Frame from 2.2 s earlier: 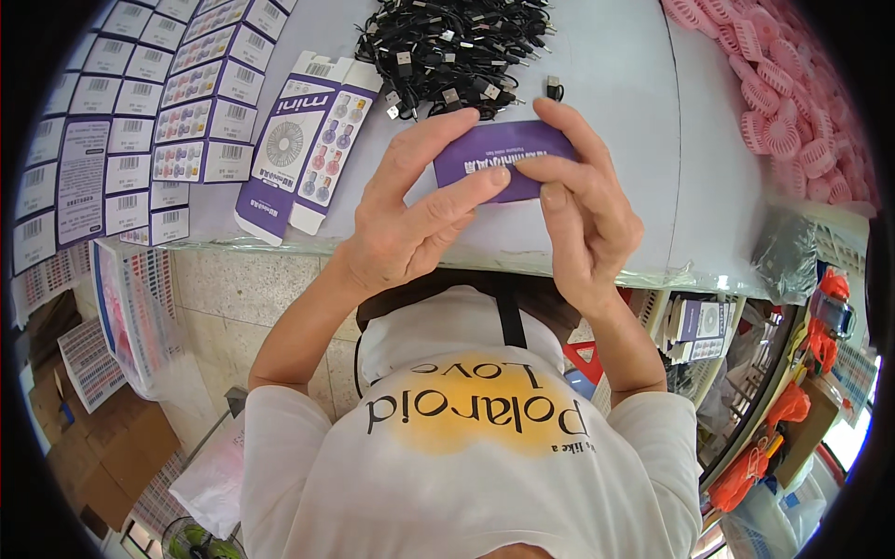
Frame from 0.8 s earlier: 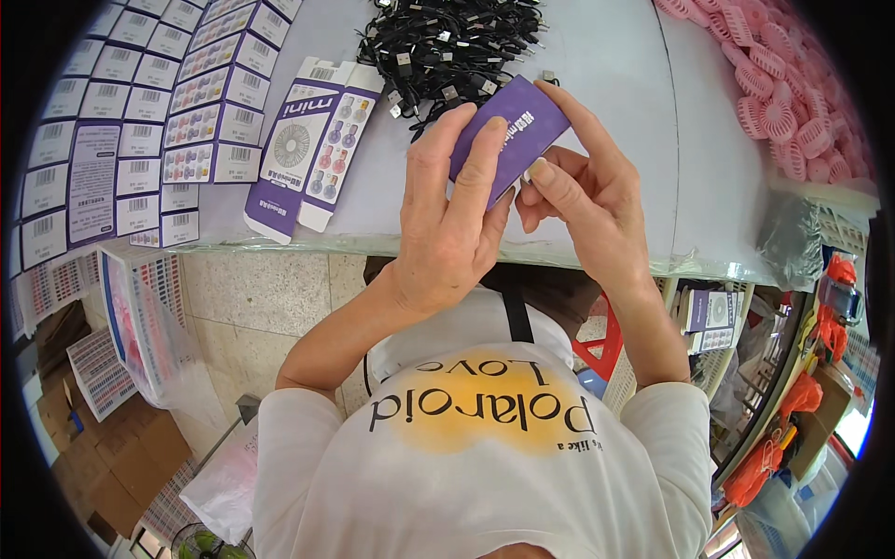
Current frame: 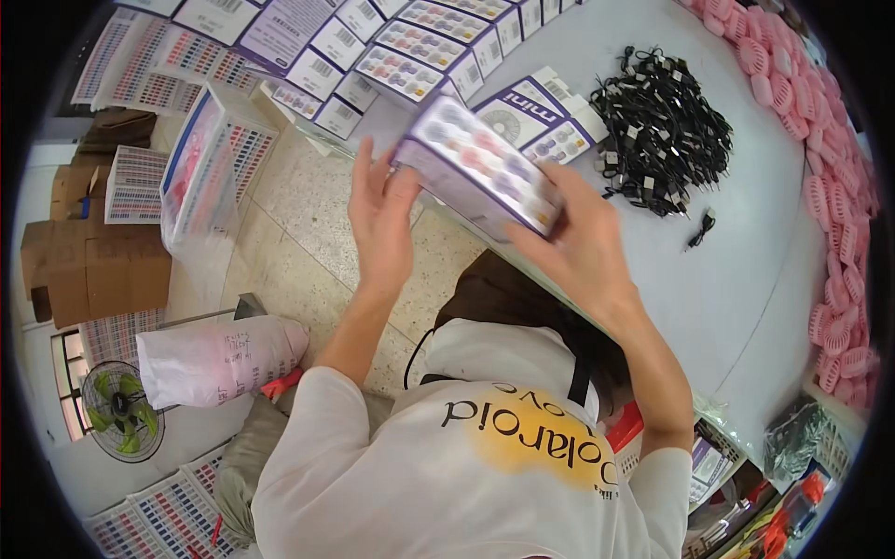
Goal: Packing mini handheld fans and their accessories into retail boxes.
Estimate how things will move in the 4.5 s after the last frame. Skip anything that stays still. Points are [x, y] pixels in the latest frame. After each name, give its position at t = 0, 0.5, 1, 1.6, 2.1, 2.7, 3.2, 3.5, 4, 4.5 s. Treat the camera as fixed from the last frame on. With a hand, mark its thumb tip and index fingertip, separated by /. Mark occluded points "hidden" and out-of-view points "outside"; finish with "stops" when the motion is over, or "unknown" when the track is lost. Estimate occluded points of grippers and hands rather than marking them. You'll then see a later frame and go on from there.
purple mini fan box: [478, 170] [386, 129] [396, 125] [394, 118] [395, 116] [393, 114] [391, 115] [392, 112] [397, 104] [396, 102]
stack of flat purple cartons: [538, 123] [538, 123] [512, 151] [519, 166] [528, 170] [521, 154] [532, 181] [536, 214] [492, 279] [472, 242]
left hand: [410, 171]/[385, 144] [427, 158]/[368, 122] [427, 153]/[373, 128] [428, 146]/[380, 127] [429, 147]/[375, 124] [430, 157]/[373, 124] [444, 131]/[363, 106] [447, 126]/[368, 103] [450, 116]/[361, 101] [457, 287]/[488, 185]
right hand: [514, 227]/[539, 170] [514, 162]/[500, 115] [523, 149]/[491, 95] [521, 153]/[509, 111] [545, 138]/[531, 123] [582, 123]/[569, 110] [605, 167]/[593, 148] [611, 196]/[603, 178] [573, 244]/[556, 232] [541, 239]/[505, 222]

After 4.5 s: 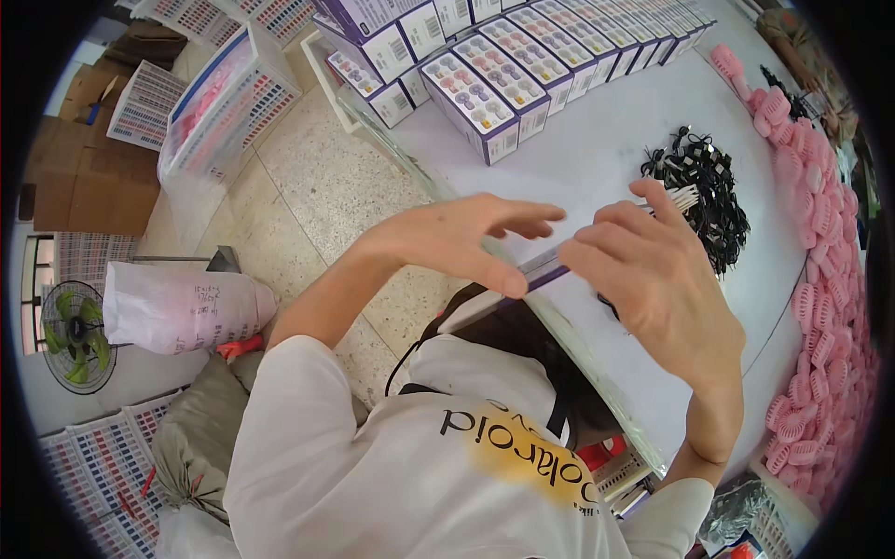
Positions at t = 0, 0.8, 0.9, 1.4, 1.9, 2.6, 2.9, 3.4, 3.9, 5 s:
stack of flat purple cartons: [552, 266] [711, 407] [717, 419] [710, 436] [720, 419] stops
purple mini fan box: hidden hidden hidden hidden [714, 424] [687, 359] [675, 338] [723, 317] [680, 274] [681, 243]
left hand: [522, 304]/[554, 212] [745, 390]/[718, 414] [748, 407]/[721, 426] [698, 436]/[750, 405] [686, 431]/[732, 429] [636, 386]/[727, 369] [614, 321]/[668, 303] [706, 336]/[753, 256] [684, 261]/[687, 173] [661, 229]/[665, 191]
right hand: [611, 280]/[588, 256] [740, 410]/[752, 402] [742, 425]/[754, 418] [730, 437]/[729, 431] [711, 486]/[715, 480] [689, 396]/[704, 370] [729, 373]/[714, 311] [691, 337]/[741, 318] [676, 290]/[714, 267] [716, 240]/[749, 221]

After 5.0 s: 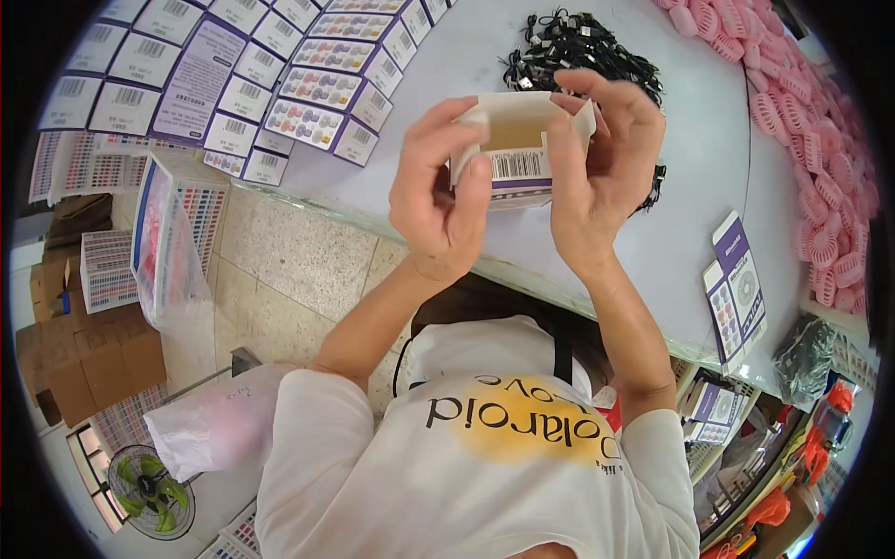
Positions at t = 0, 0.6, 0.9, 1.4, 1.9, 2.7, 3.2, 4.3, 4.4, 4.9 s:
purple mini fan box: [517, 154] [502, 162] [506, 169] [520, 196] [490, 153] [464, 131] [479, 150] [415, 183] [367, 186] [467, 153]
pink handheld fan: hidden hidden hidden hidden hidden [680, 6] [665, 27] [422, 191] [377, 193] [449, 173]
black USB cable: hidden hidden hidden hidden hidden hidden hidden [477, 146] [477, 146] [559, 113]
left hand: [482, 155]/[458, 119] [515, 189]/[484, 144] [507, 203]/[495, 165] [517, 222]/[511, 179] [425, 64]/[446, 70] [432, 193]/[387, 106] [451, 214]/[414, 142] [410, 231]/[354, 178] [378, 234]/[304, 182] [444, 215]/[388, 140]
right hand: [566, 122]/[595, 74] [553, 142]/[530, 113] [544, 148]/[529, 125] [565, 182]/[533, 150] [572, 168]/[526, 150] [675, 19]/[690, 10] [704, 43]/[685, 35] [536, 97]/[526, 77] [532, 95]/[537, 81] [587, 117]/[586, 86]

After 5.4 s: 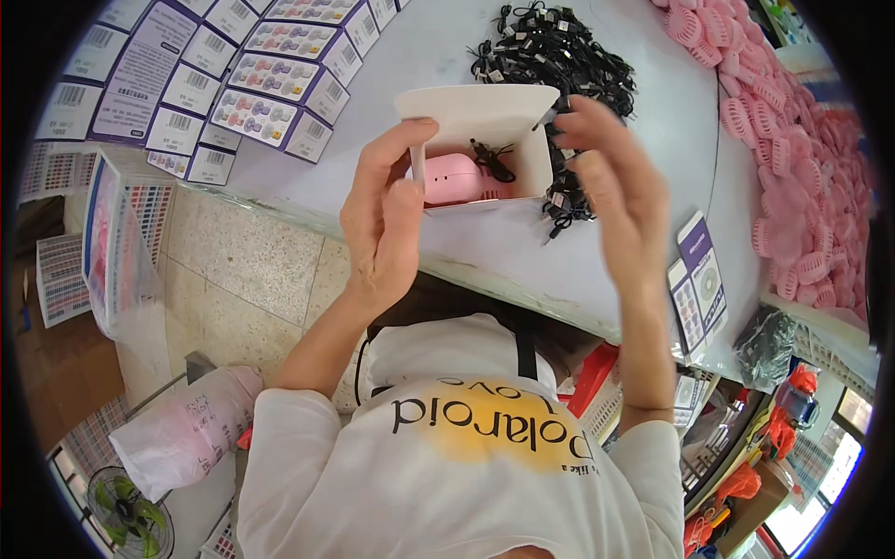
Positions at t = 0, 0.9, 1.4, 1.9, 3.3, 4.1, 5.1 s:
purple mini fan box: [480, 157] [463, 171] [465, 168] [493, 169] [382, 217] [227, 171] [240, 167]
left hand: [443, 198]/[410, 125] [446, 196]/[448, 148] [447, 213]/[460, 175] [479, 211]/[496, 158] [381, 240]/[365, 185] [293, 185]/[242, 171] [312, 133]/[322, 80]
right hand: [588, 152]/[576, 105] [508, 190]/[500, 133] [502, 200]/[488, 168] [517, 183]/[524, 135] [482, 236]/[493, 157] [320, 234]/[295, 176] [694, 276]/[701, 255]

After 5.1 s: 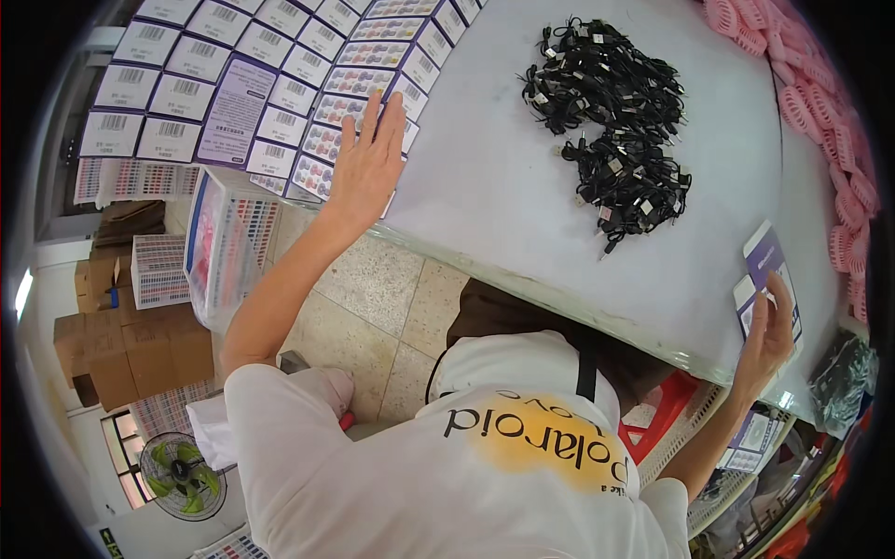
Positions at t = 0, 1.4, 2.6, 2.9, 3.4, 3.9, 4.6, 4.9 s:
purple mini fan box: hidden [758, 321] [316, 140] [394, 156] [628, 143] [587, 204] [609, 218] [607, 220]
left hand: [396, 156]/[400, 111] [715, 345]/[792, 295] [347, 198]/[324, 171] [420, 226]/[402, 185] [594, 237]/[570, 132] [570, 230]/[562, 180] [600, 248]/[593, 196] [599, 252]/[592, 195]
right hand: [764, 297]/[772, 274] [794, 377]/[819, 356] [529, 223]/[518, 190] [526, 174]/[510, 152] [613, 193]/[687, 94] [613, 232]/[632, 195] [610, 246]/[643, 202] [632, 254]/[649, 211]

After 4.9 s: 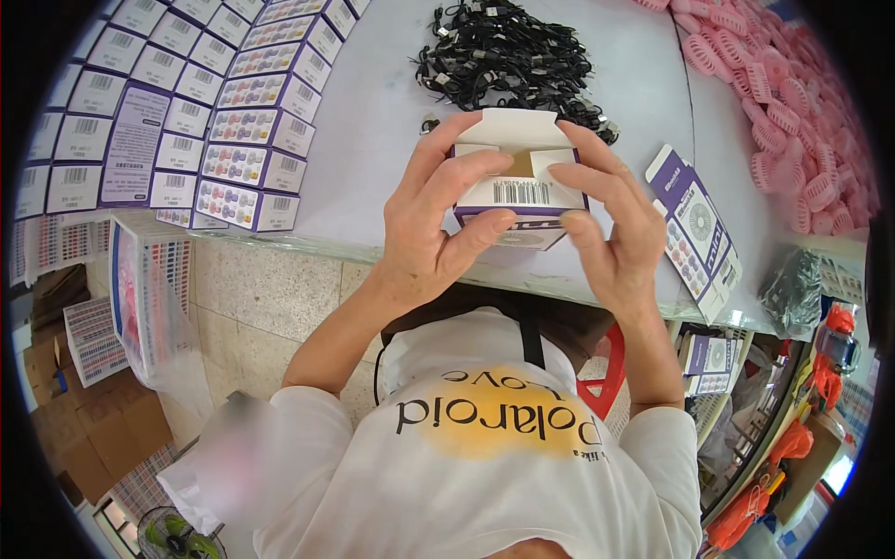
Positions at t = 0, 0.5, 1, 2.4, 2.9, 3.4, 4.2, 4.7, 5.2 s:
purple mini fan box: [519, 182] [522, 198] [531, 205] [542, 150] [606, 138] [556, 221] [548, 175] [542, 181] [540, 203]
pink handheld fan: hidden hidden hidden [705, 68] [765, 136] [553, 224] [521, 194] [521, 203] [536, 221]
black USB cable: hidden hidden hidden hidden hidden hidden [649, 176] [549, 176] [552, 199]
left hand: [517, 214]/[499, 159] [519, 235]/[492, 174] [526, 250]/[518, 196] [517, 212]/[503, 122] [565, 203]/[571, 89] [511, 272]/[539, 188] [508, 230]/[498, 143] [513, 235]/[498, 147] [514, 197]/[520, 159]
right hand: [551, 210]/[562, 164] [573, 201]/[558, 176] [581, 190]/[553, 163] [715, 89]/[722, 67] [820, 177]/[825, 131] [639, 112]/[639, 97] [662, 179]/[667, 130] [573, 228]/[580, 178] [579, 189]/[567, 141]

